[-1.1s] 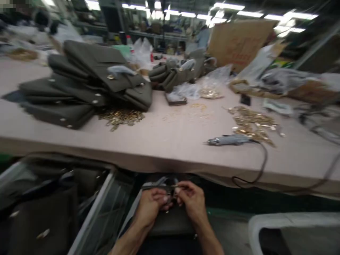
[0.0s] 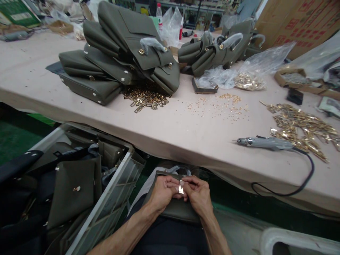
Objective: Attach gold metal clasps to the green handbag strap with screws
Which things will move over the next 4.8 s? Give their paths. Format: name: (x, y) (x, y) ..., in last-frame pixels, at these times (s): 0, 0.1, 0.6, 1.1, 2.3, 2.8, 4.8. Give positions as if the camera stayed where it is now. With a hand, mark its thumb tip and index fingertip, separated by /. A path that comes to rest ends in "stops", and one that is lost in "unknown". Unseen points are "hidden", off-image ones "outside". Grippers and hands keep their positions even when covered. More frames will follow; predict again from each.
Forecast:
olive green handbag: (177, 205) (177, 206) (175, 205) (185, 214) (186, 221) (185, 220) hidden
gold metal clasp: (181, 187) (181, 188) (180, 186) (189, 184) (190, 183) (189, 185) hidden
left hand: (183, 188)/(181, 185) (184, 187)/(180, 185) (182, 184)/(180, 180) (187, 189)/(191, 179) (194, 188)/(194, 183) (192, 188)/(193, 181) unknown
right hand: (181, 182)/(181, 181) (181, 183)/(181, 181) (185, 191)/(179, 184) (195, 187)/(189, 185) (193, 181)/(191, 181) (193, 181)/(191, 178) unknown

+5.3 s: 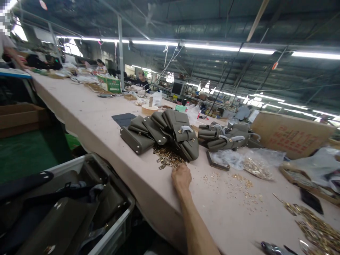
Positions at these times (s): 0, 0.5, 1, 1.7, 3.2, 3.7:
gold clasp backing plate: hidden (183, 198) outside outside outside outside
right hand: (176, 170)/(177, 168) (186, 202)/(185, 198) outside outside outside outside

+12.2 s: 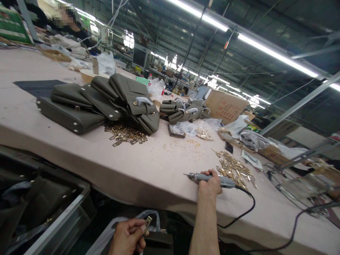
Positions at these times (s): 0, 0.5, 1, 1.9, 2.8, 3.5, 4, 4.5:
olive green handbag: (154, 244) (155, 248) outside outside outside outside outside outside
gold metal clasp: (148, 222) (149, 222) (150, 227) (149, 230) stops
gold clasp backing plate: (148, 221) (149, 221) (151, 225) (150, 228) (150, 229) stops
grey corded electric screwdriver: (212, 180) (203, 195) (189, 217) (187, 220) (186, 222) (184, 223) (176, 227) (177, 226)
left hand: (150, 223)/(148, 228) (151, 222)/(149, 226) (151, 226)/(150, 232) (151, 226)/(149, 238) (151, 226)/(148, 238) (151, 226)/(148, 237) (150, 228)/(148, 238) (150, 232)/(149, 237)

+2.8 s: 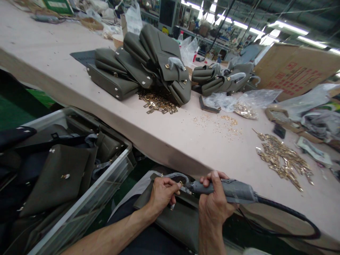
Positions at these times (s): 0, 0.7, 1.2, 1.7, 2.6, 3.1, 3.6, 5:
grey corded electric screwdriver: (222, 191) (220, 191) (211, 191) (212, 191) (214, 191) (212, 188) (222, 196) (222, 194)
left hand: (181, 183)/(178, 190) (182, 183)/(179, 189) (181, 184)/(178, 190) (181, 186)/(179, 190) (181, 189)/(182, 187) (181, 190)/(183, 189) (183, 186)/(182, 191) (183, 184)/(181, 192)
right hand: (215, 172)/(217, 176) (213, 172)/(214, 175) (202, 172)/(204, 173) (200, 173)/(202, 173) (204, 175)/(207, 174) (202, 174)/(205, 174) (214, 177)/(215, 178) (214, 176)/(216, 177)

